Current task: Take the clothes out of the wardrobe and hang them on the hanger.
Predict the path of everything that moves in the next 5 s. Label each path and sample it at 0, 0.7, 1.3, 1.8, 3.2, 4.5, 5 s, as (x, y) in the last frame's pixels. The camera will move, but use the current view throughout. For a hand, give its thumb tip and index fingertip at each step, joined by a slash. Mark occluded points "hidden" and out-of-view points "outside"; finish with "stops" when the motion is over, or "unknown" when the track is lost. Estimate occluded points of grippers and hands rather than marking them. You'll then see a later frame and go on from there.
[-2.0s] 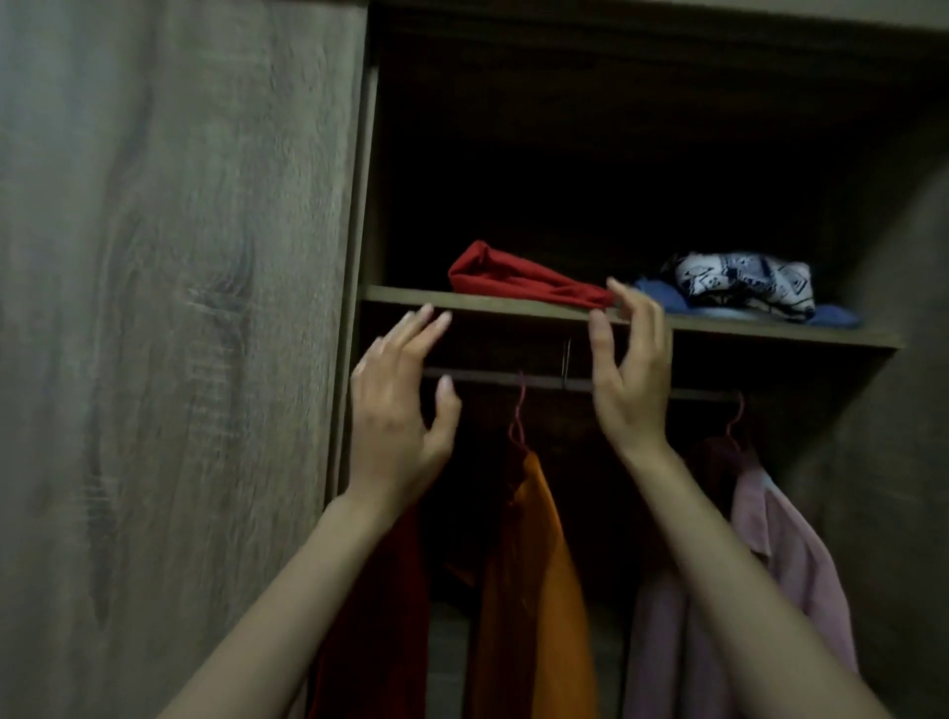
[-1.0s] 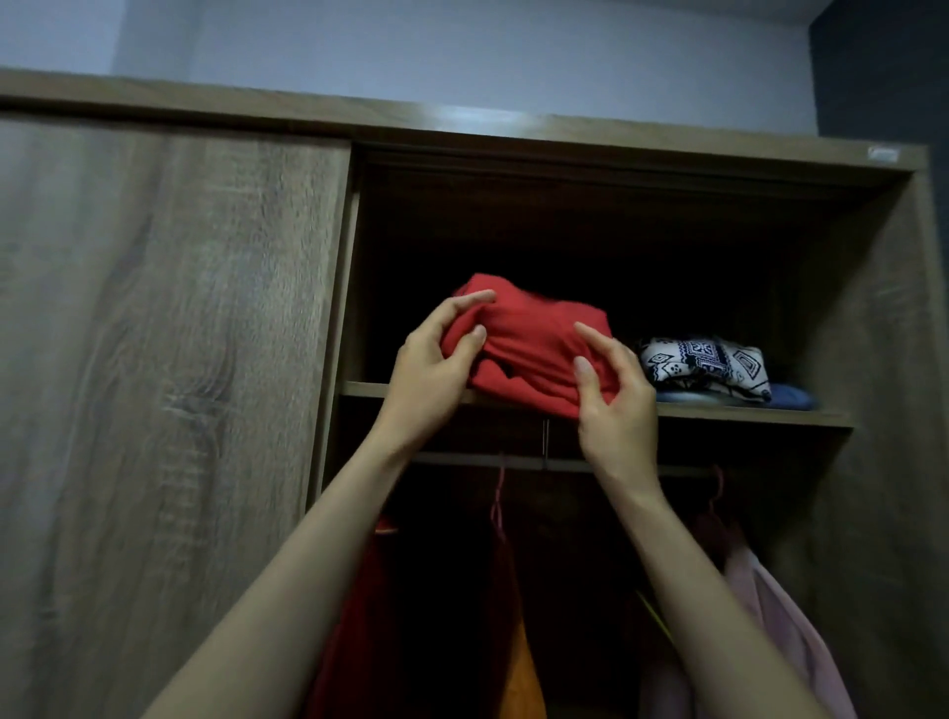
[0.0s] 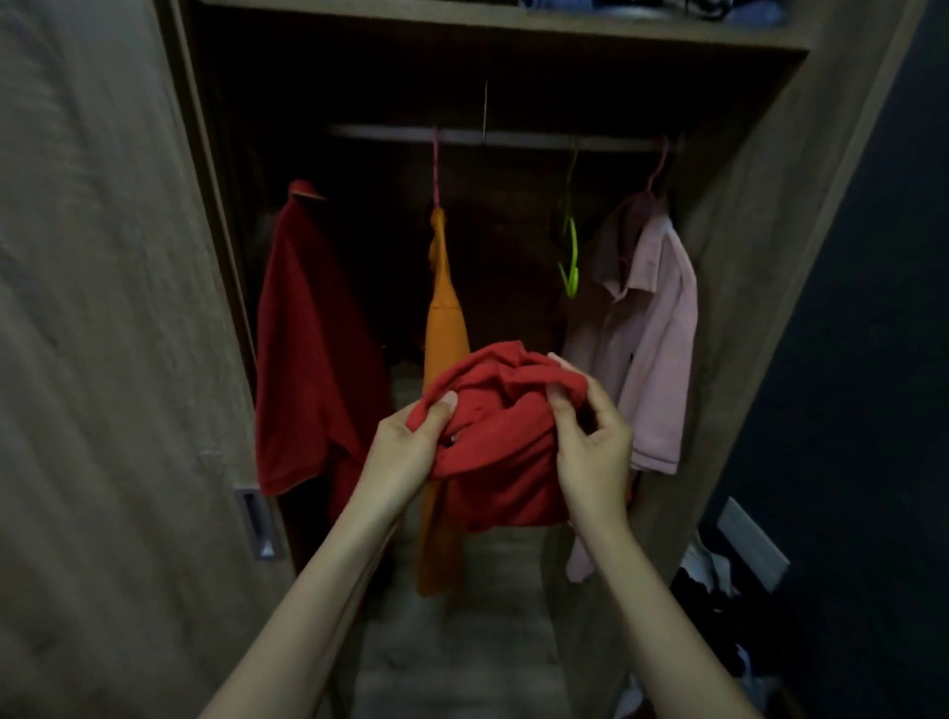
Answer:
red polo shirt with white trim: (501, 434) (560, 453) (516, 408) (542, 429) (537, 424) (568, 467) (516, 468)
left hand: (454, 392)/(467, 401) (520, 406)/(515, 411) (501, 340)/(504, 345) (543, 370)/(542, 350) (501, 344)/(493, 359) (482, 398)/(494, 405) unknown
right hand: (546, 388)/(546, 357) (612, 360)/(598, 359) (547, 370)/(547, 341) (608, 325)/(582, 340) (612, 324)/(597, 331) (634, 335)/(620, 342) (612, 348)/(593, 350)

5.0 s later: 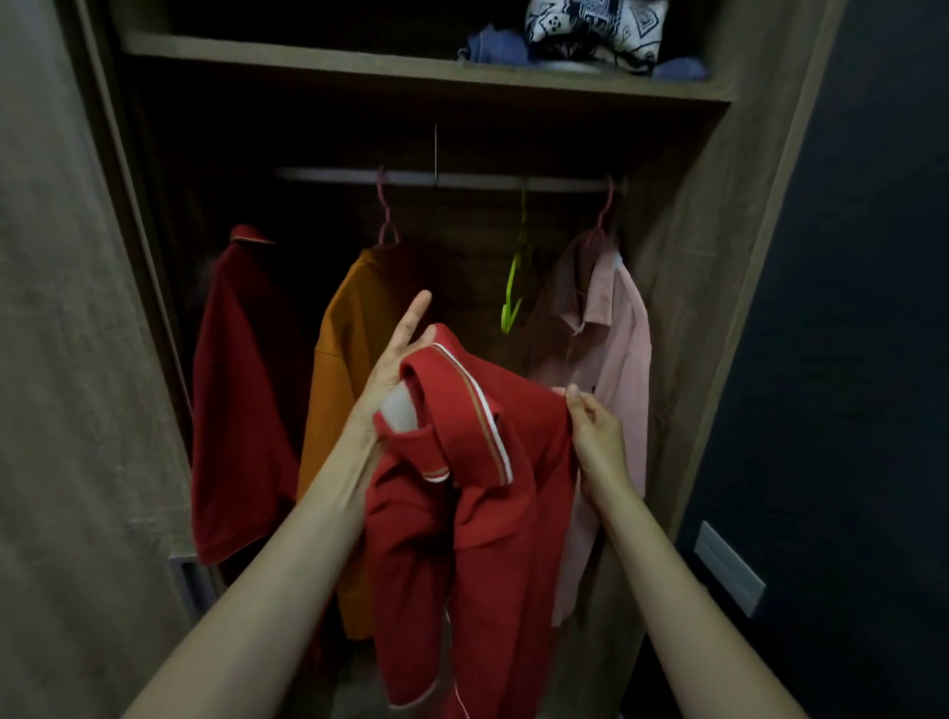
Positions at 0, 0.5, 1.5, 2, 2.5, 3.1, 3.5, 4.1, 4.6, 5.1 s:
red polo shirt with white trim: (474, 519) (456, 523) (473, 539) (448, 513) (356, 468) (371, 478) (411, 575) (454, 526) (516, 569) (450, 565)
lime green plastic hanger: (513, 289) (513, 289) (513, 289) (513, 289) (463, 277) (513, 290) (601, 484) (644, 515) (607, 423) (502, 395)
right hand: (568, 387)/(550, 389) (488, 427)/(510, 371) (574, 320)/(544, 354) (557, 329)/(533, 367) (488, 242)/(482, 257) (517, 320)/(505, 307) (619, 485)/(598, 512) (620, 503)/(600, 536) (684, 414)/(692, 404) (618, 529)/(619, 508)

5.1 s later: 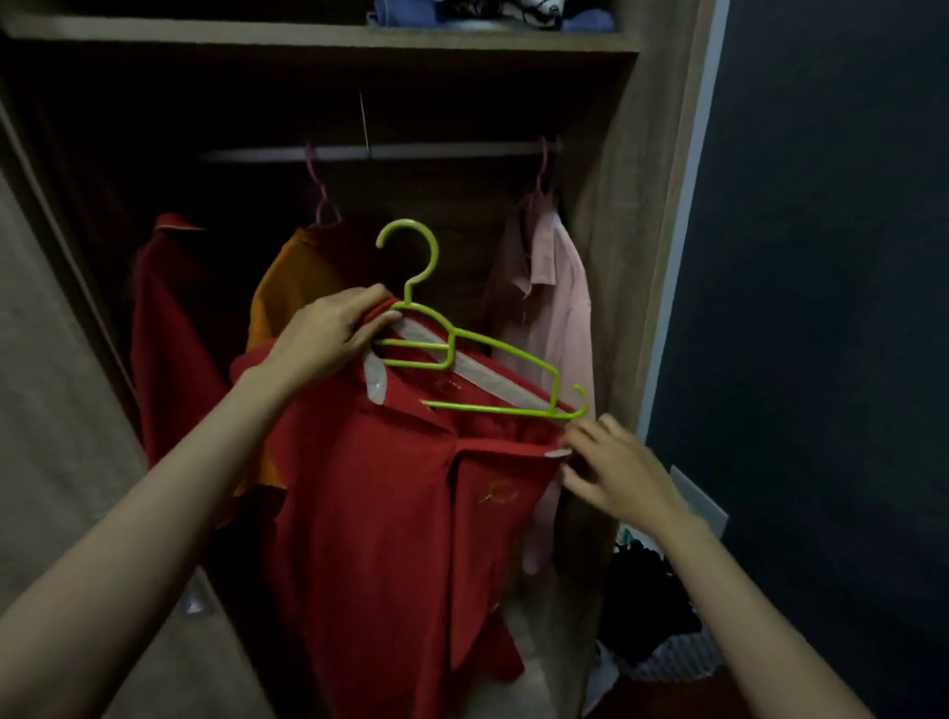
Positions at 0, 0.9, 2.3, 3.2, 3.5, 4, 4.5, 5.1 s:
red polo shirt with white trim: (408, 519) (449, 528) (480, 429) (450, 392) (442, 388) (460, 376) stops
lime green plastic hanger: (430, 353) (449, 373) (410, 260) (416, 200) (412, 197) (412, 197) hidden hidden
wooden sliding wardrobe door: (62, 437) (62, 437) (62, 437) (62, 437) (62, 437) (62, 437) outside outside
left hand: (398, 316)/(387, 315) (434, 343)/(425, 334) (101, 301)/outside (85, 317)/(5, 272) (89, 318)/(6, 272) (85, 420)/(47, 367) (73, 459)/(37, 411) (163, 467)/(148, 420)
right hand: (564, 470)/(565, 452) (517, 380)/(533, 387) (461, 312)/(451, 324) (430, 256)/(435, 263) (421, 284)/(437, 263) (243, 553)/(244, 539) (183, 589)/(213, 581) (255, 579)/(279, 572)

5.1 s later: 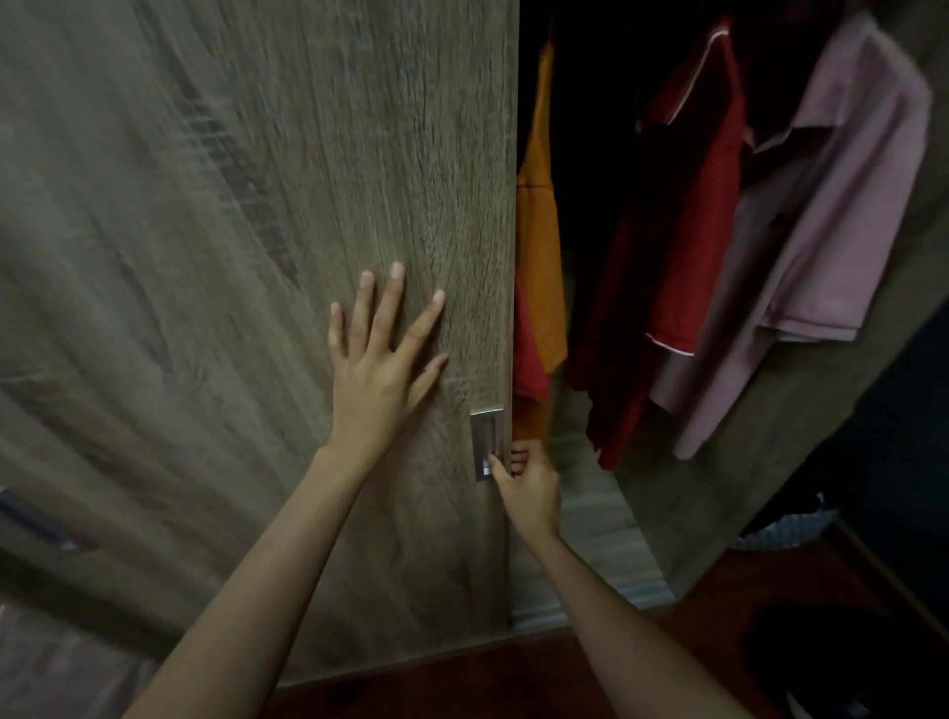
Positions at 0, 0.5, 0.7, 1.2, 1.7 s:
wooden sliding wardrobe door: (267, 282) (517, 256) (612, 245) (769, 218) (809, 228)
left hand: (441, 344)/(429, 290) (567, 351)/(579, 300) (615, 351)/(634, 301) (685, 357)/(716, 310) (719, 351)/(755, 305)
right hand: (489, 458)/(508, 453) (629, 434)/(641, 435) (689, 424)/(696, 426) (784, 410)/(786, 410) (804, 403)/(852, 400)

